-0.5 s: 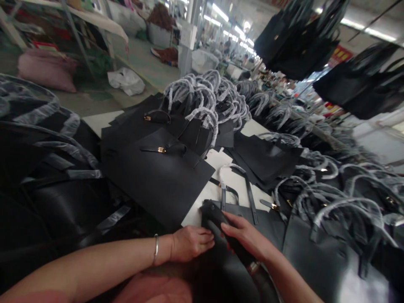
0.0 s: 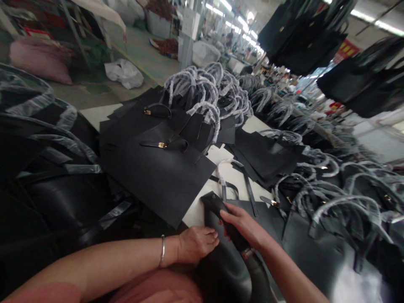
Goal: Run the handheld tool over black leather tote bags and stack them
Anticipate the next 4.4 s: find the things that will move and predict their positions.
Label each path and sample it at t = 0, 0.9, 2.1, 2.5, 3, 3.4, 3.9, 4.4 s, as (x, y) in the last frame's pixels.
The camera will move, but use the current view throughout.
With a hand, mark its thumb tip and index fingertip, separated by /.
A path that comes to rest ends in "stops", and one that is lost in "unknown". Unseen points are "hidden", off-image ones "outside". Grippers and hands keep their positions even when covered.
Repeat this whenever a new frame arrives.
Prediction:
black handheld nozzle tool with hose: (226, 221) (230, 232) (243, 246) (249, 241) (252, 243) (264, 239) (254, 240) (253, 238)
black leather tote panel with buckle strap: (237, 248) (238, 254) (242, 265) (240, 269) (239, 266) (236, 259) (229, 247) (228, 240)
left hand: (211, 247)/(219, 241) (210, 251)/(216, 249) (206, 255)/(216, 254) (213, 251)/(218, 252) (213, 249)/(215, 251) (226, 220)/(226, 220) (234, 181)/(231, 183) (254, 192)/(249, 192)
right hand: (221, 215)/(219, 217) (225, 229)/(219, 224) (245, 256)/(242, 233) (241, 227)/(235, 225) (246, 230)/(238, 226) (259, 230)/(263, 218) (250, 250)/(264, 238) (248, 250)/(264, 237)

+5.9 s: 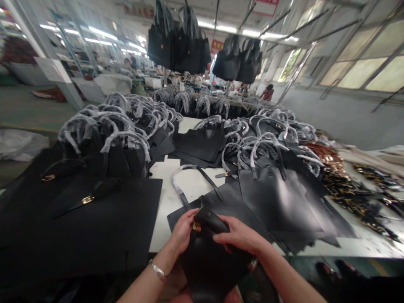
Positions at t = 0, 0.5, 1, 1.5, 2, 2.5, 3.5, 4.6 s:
black handheld nozzle tool with hose: (216, 225) (223, 225) (218, 226) (217, 224) (279, 236) (255, 228) (249, 230) (225, 219)
black leather tote panel with buckle strap: (211, 248) (212, 251) (210, 254) (211, 252) (190, 215) (186, 215) (183, 219) (202, 248)
left hand: (198, 214)/(201, 209) (206, 222)/(199, 213) (204, 225)/(201, 211) (204, 225)/(199, 211) (199, 200)/(197, 190) (225, 216)/(228, 204) (225, 218)/(227, 205) (205, 197)/(205, 202)
right hand: (215, 236)/(207, 222) (227, 245)/(219, 221) (220, 243)/(212, 221) (215, 239)/(211, 218) (276, 241)/(273, 232) (251, 231)/(249, 231) (246, 232)/(246, 232) (225, 229)/(224, 212)

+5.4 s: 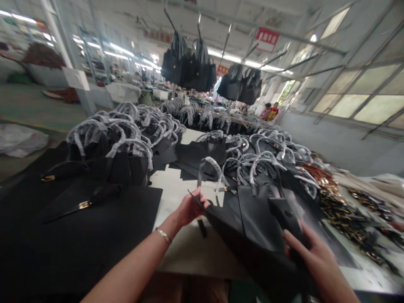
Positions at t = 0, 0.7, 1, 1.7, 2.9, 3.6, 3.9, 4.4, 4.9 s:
black handheld nozzle tool with hose: (230, 234) (235, 232) (234, 228) (219, 229) (199, 235) (214, 223) (216, 222) (218, 212) (224, 228)
black leather tote panel with buckle strap: (243, 248) (206, 261) (208, 261) (205, 265) (203, 261) (196, 251) (197, 239) (199, 234) (196, 252)
left hand: (203, 189)/(202, 202) (204, 236)/(206, 227) (203, 236)/(206, 227) (199, 243)/(204, 241) (207, 268)/(204, 270) (191, 200)/(191, 200) (197, 192)/(199, 192) (209, 205)/(211, 200) (207, 222)/(214, 224)

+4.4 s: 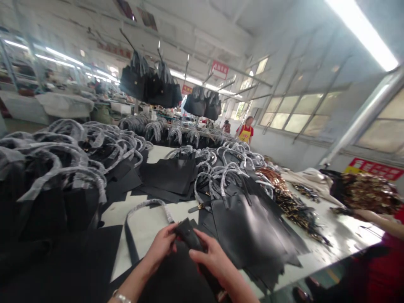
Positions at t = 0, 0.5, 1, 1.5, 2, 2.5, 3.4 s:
black handheld nozzle tool with hose: (192, 239) (200, 257) (210, 277) (209, 263) (213, 286) (207, 274) (220, 261)
black leather tote panel with buckle strap: (174, 274) (171, 301) outside outside outside outside outside
left hand: (182, 232)/(185, 225) (182, 254)/(191, 253) (185, 259)/(191, 256) (184, 256)/(189, 249) (189, 255)/(193, 250) (187, 253)/(191, 256) (201, 260)/(203, 257)

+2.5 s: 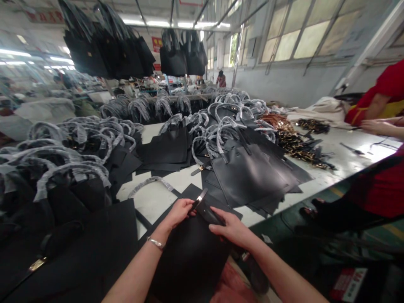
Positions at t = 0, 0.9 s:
black handheld nozzle tool with hose: (211, 217) (220, 206)
black leather tote panel with buckle strap: (188, 251) (196, 253)
left hand: (193, 207)/(199, 208) (205, 209)/(209, 206)
right hand: (211, 227)/(209, 207) (217, 213)/(217, 199)

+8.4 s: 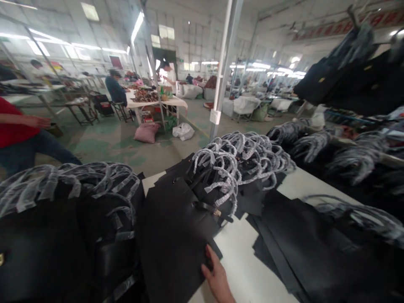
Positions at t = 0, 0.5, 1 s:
black leather tote panel with buckle strap: (175, 240) (175, 244) (177, 222)
right hand: (205, 266)/(206, 246) (211, 252)/(215, 243) (206, 223)/(207, 219)

